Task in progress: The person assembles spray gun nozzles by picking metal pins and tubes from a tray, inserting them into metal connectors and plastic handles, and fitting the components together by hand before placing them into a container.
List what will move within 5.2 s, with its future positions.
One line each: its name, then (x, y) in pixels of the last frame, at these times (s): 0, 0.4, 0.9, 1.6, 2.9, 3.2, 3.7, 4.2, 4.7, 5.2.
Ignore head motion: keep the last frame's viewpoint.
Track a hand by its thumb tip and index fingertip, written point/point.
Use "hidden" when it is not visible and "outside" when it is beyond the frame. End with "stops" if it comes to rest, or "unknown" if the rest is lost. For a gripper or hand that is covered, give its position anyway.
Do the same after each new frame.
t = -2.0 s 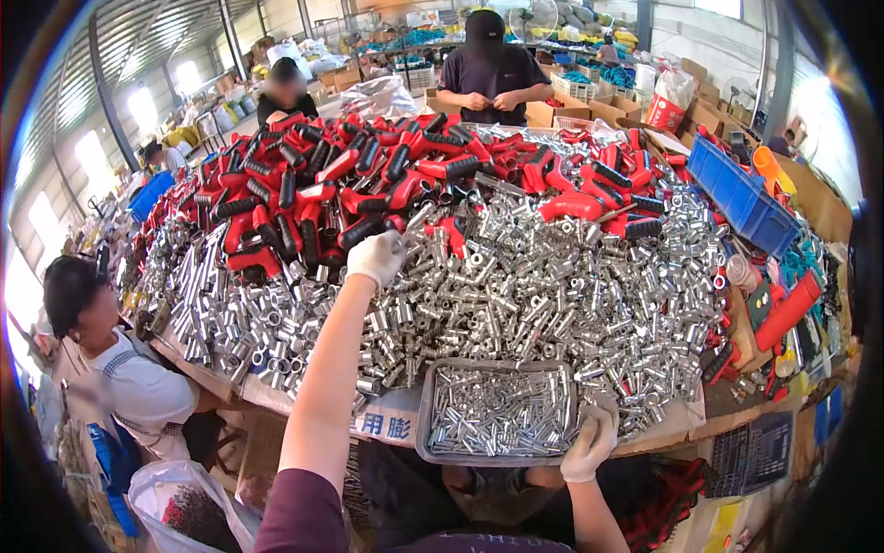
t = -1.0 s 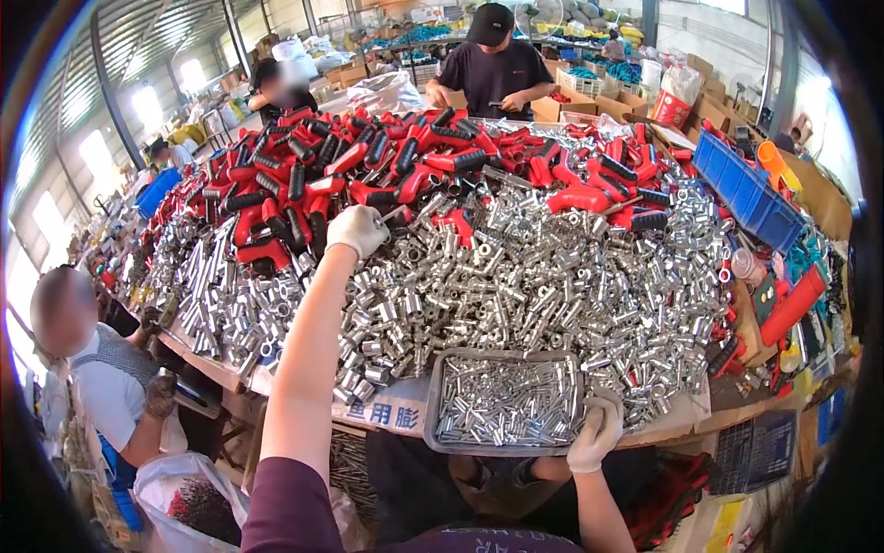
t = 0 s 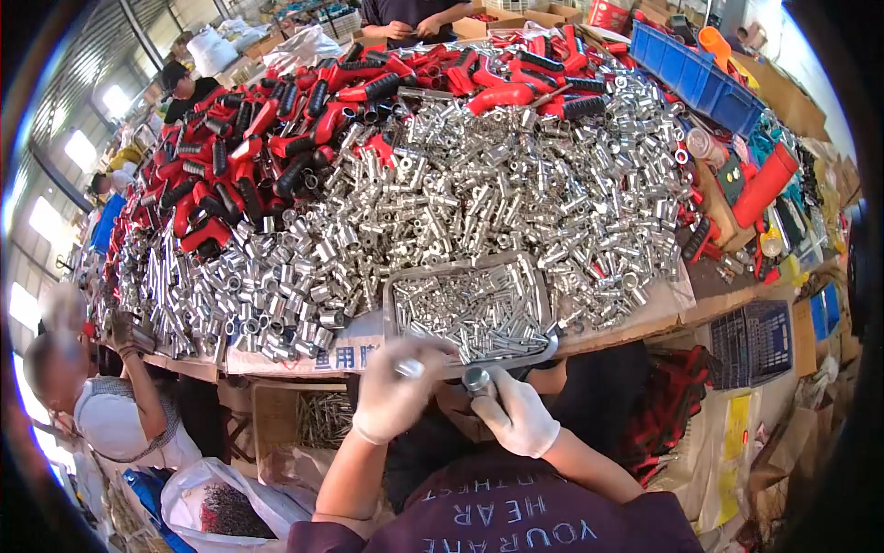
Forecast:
slim steel tube: (410, 368) (406, 363) (408, 360) (518, 388) (419, 346) (454, 376) (471, 366) (466, 371) (472, 378) hidden
short metal connector: (477, 379) (462, 382) (490, 372) (531, 354) hidden (475, 400) (478, 396) (487, 388) (497, 380) (513, 332)
left hand: (441, 358)/(450, 354) (373, 315)/(407, 326) (380, 317)/(423, 327) (510, 410)/(521, 384) (413, 360)/(405, 350) (447, 396)/(440, 364) (462, 377)/(457, 390) (461, 383)/(454, 375) (453, 393)/(452, 389) (347, 255)/(354, 266)
right hand: (471, 396)/(480, 382) (460, 401)/(472, 389) (456, 397)/(462, 389) (528, 384)/(501, 383) (518, 334)/(511, 317) (486, 377)/(474, 354) (491, 374)/(483, 350) (481, 375)/(477, 358) (482, 388)/(473, 371) (500, 337)/(503, 303)

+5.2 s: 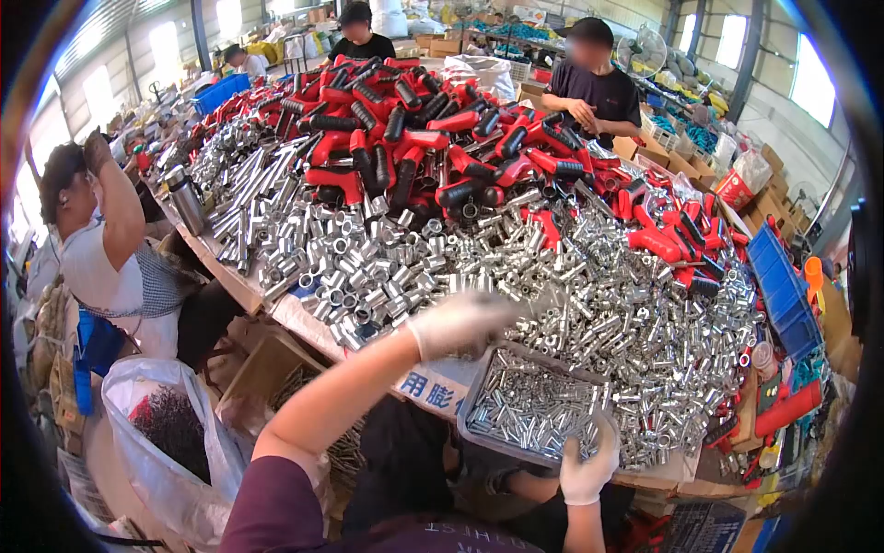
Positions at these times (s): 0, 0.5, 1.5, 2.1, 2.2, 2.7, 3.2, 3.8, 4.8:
slim steel tube: hidden hidden (538, 458) (531, 474) (529, 454) (518, 424) (525, 435) (547, 438) (537, 477)
steel tube with wide end: hidden (439, 165) (612, 463) (552, 474) (545, 451) (533, 422) (544, 428) (564, 435) hidden
left hand: (520, 317)/(503, 323) (447, 185)/(432, 180) (527, 470)/(522, 460) (534, 486)/(541, 462) (526, 470)/(528, 446) (515, 443)/(507, 415) (527, 447)/(526, 424) (548, 456)/(550, 425) (527, 491)/(523, 474)
right hand: (573, 441)/(594, 417) (576, 438)/(586, 425) (641, 465)/(637, 455) (578, 463)/(564, 457) (587, 450)/(580, 446) (573, 435)/(576, 433) (550, 440)/(555, 438) (558, 440)/(557, 429) (544, 476)/(549, 455)

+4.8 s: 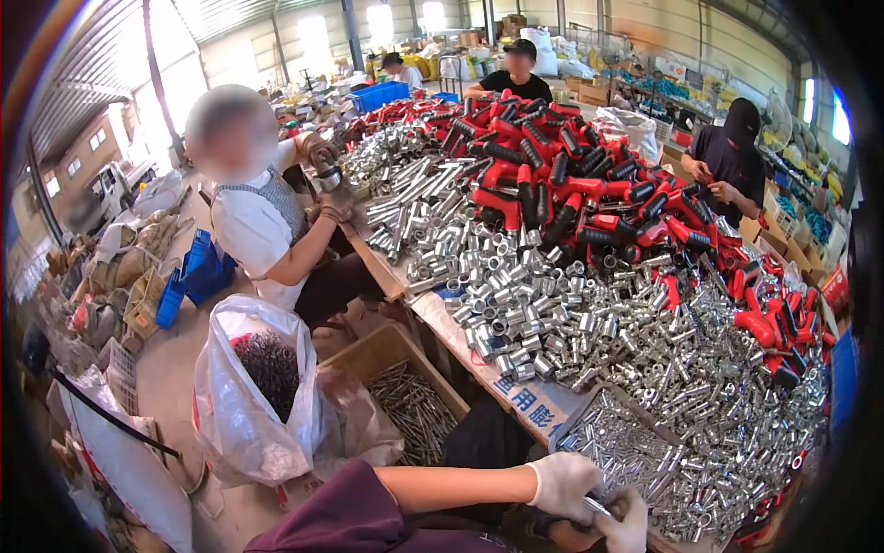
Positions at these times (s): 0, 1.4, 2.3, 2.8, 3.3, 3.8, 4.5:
slim steel tube: (597, 507) (643, 506) (631, 464) (598, 408) (595, 422) (602, 415) (627, 423)
steel tube with wide end: hidden (651, 510) (643, 459) (617, 389) (610, 403) (617, 397) (640, 415)
left hand: (586, 514)/(587, 500) (624, 515)/(625, 514) (614, 474)/(620, 471) (600, 401)/(607, 401) (603, 408)/(612, 401) (608, 410)/(615, 408) (615, 442)/(624, 426)
right hand: (602, 510)/(613, 493) (638, 513)/(671, 489) (648, 479)/(671, 457) (626, 415)/(627, 412) (627, 408)/(635, 383) (644, 412)/(658, 389) (651, 472)/(678, 448)

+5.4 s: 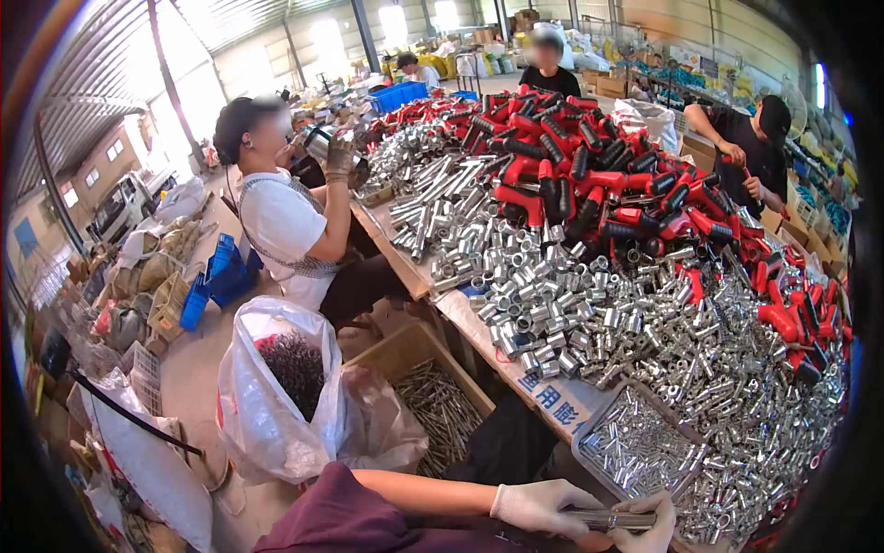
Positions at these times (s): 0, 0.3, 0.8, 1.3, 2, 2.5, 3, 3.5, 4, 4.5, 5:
slim steel tube: (605, 520) (612, 521) (675, 498) (677, 504) (696, 494) hidden (766, 527) (687, 532) (653, 538) hidden hidden
steel tube with wide end: (624, 521) (629, 523) (693, 494) (689, 495) (713, 473) hidden hidden (711, 515) (670, 515) hidden hidden
red cylindrical sleeve: hidden hidden hidden hidden hidden hidden (790, 485) (679, 483) (668, 487) (633, 521) (663, 469)
left hand: (586, 530)/(594, 523) (601, 528)/(587, 523) (657, 519)/(661, 501) (708, 414)/(709, 397) (729, 369)/(737, 341) (730, 369)/(736, 339) (729, 369)/(734, 338) (668, 490)/(687, 468) (653, 480)/(679, 469) (654, 492)/(645, 486) (640, 361)/(632, 354)
right hand: (607, 528)/(631, 509) (608, 525)/(634, 505) (686, 501)/(674, 486) (715, 484)/(695, 477) (706, 488)/(685, 486) (790, 491)/(783, 499) unknown

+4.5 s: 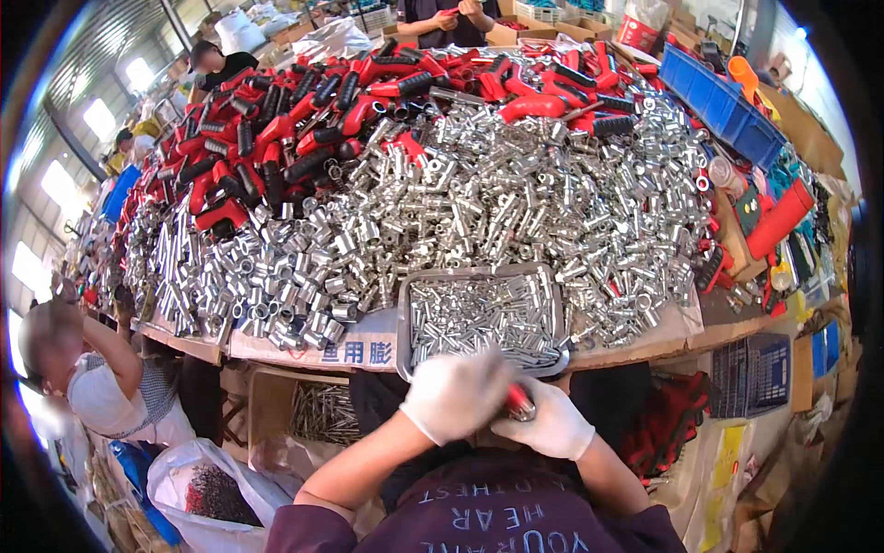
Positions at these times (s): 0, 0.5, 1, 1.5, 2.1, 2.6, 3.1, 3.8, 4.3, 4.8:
red cylindrical sleeve: (518, 401) (507, 329) (499, 329) (506, 336) (509, 334) (497, 368) (483, 393) (481, 406) (497, 398) (498, 424)
red and black pistol-grip handle: hidden hidden hidden hidden (362, 175) (424, 307) (456, 352) (476, 301) (500, 292) (541, 354)
left hand: (504, 366)/(492, 366) (401, 256)/(389, 257) (431, 279)/(433, 266) (469, 250)/(458, 233) (346, 206)/(336, 185) (390, 316)/(409, 295) (473, 329)/(438, 330) (484, 333)/(449, 343) (508, 317)/(473, 324) (515, 373)/(465, 371)
right hand: (496, 427)/(501, 390) (485, 353)/(494, 343) (482, 356)/(491, 344) (483, 359)/(491, 347) (488, 354)/(494, 347) (486, 377)/(499, 368) (473, 411)/(482, 395) (459, 440)/(453, 432) (469, 431)/(471, 428) (464, 455)/(463, 450)

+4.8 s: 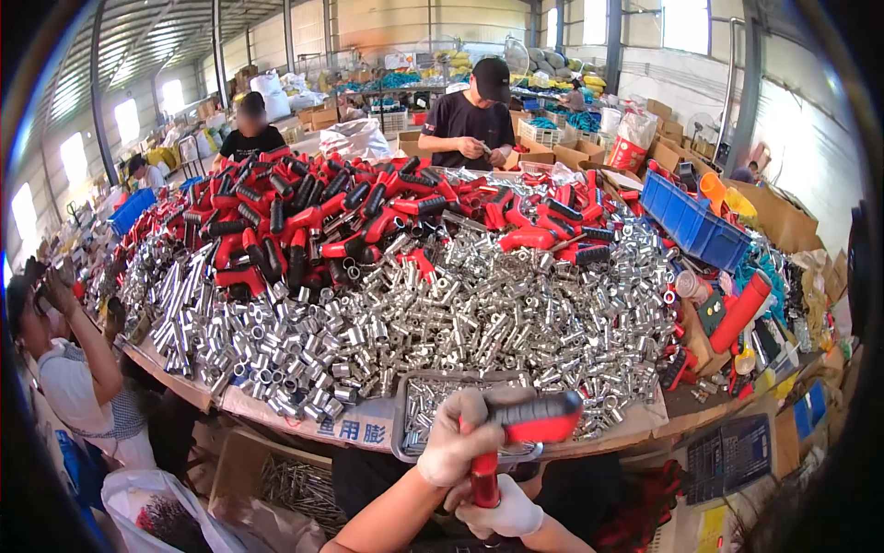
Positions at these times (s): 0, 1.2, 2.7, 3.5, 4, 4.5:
red cylindrical sleeve: (485, 487) (512, 466) (489, 456) (507, 451) (480, 447) hidden
red and black pistol-grip handle: (525, 420) (530, 386) (467, 403) (462, 404) (467, 385) (494, 376)
left hand: (505, 434)/(469, 432) (521, 436)/(539, 404) (478, 405)/(449, 396) (469, 412)/(478, 384) (466, 401)/(480, 385) (490, 394)/(505, 373)
right hand: (455, 510)/(453, 508) (504, 495)/(487, 498) (479, 460)/(488, 452) (477, 481)/(477, 472) (454, 476)/(469, 481) (436, 509)/(436, 507)

